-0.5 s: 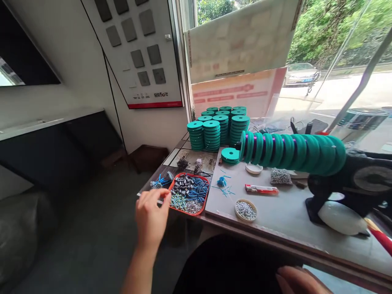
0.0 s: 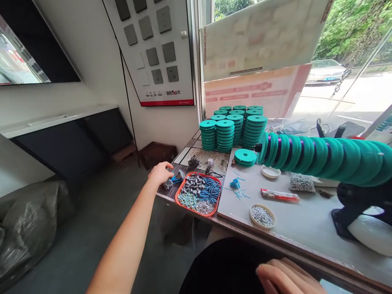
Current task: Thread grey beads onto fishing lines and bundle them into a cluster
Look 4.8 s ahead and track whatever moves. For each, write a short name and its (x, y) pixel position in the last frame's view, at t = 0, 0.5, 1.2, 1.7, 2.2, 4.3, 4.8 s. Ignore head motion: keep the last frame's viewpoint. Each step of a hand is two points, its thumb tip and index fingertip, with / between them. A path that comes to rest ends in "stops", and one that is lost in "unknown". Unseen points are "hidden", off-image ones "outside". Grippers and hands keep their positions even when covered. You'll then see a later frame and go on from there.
grey bead bundle with blue stem: hidden (204, 232) (263, 271) (266, 271) outside outside outside

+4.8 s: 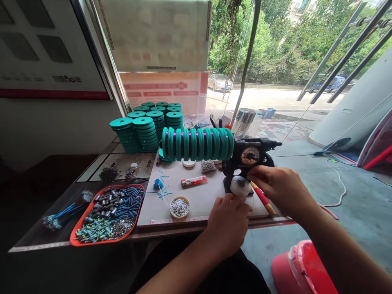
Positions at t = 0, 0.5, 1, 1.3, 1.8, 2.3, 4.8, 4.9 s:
grey bead bundle with blue stem: (242, 182) (242, 182) (243, 182) (243, 183) (244, 184) (164, 246) (36, 247) (27, 252)
left hand: (247, 218)/(251, 211) (249, 217)/(252, 209) (249, 218)/(253, 210) (248, 217)/(252, 210) (251, 221)/(254, 212) (183, 246)/(191, 247) (27, 251)/(39, 242) (30, 242)/(40, 230)

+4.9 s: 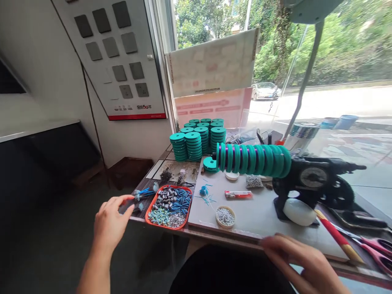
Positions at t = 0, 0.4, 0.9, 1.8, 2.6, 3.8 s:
left hand: (135, 203)/(138, 198) (225, 169)/(208, 149) (227, 158)/(228, 158) (237, 144)/(236, 152) (236, 139)/(236, 153) (248, 167)/(254, 146)

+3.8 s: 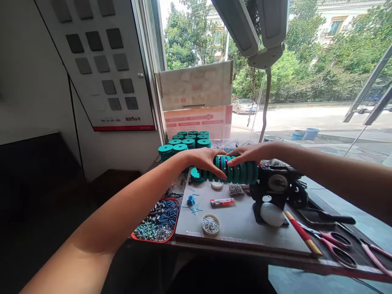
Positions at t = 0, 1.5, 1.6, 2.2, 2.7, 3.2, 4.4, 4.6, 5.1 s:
left hand: (227, 178)/(232, 158) (239, 172)/(242, 158) (243, 176)/(242, 164) (247, 174)/(248, 161) (249, 177)/(250, 157) (246, 170)/(249, 157) unknown
right hand: (228, 164)/(226, 164) (245, 145)/(236, 154) (244, 158)/(237, 161) (248, 173)/(241, 151) (251, 172)/(246, 171) (250, 181)/(242, 160) (222, 174)/(217, 154) (219, 178)/(218, 163) (225, 166)/(222, 163)

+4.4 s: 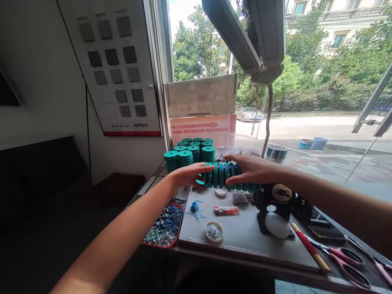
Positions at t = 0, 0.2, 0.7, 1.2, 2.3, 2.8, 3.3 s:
right hand: (227, 181)/(222, 161) (223, 184)/(223, 170) (229, 172)/(227, 170) (233, 181)/(229, 174) (232, 178)/(228, 158) (335, 174)/(325, 185) (313, 162)/(299, 163)

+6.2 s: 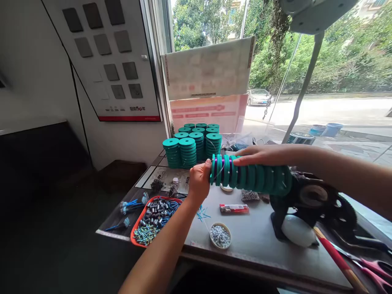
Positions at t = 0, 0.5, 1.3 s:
right hand: (231, 163)/(229, 168) (233, 186)/(235, 160) (234, 184)/(232, 157)

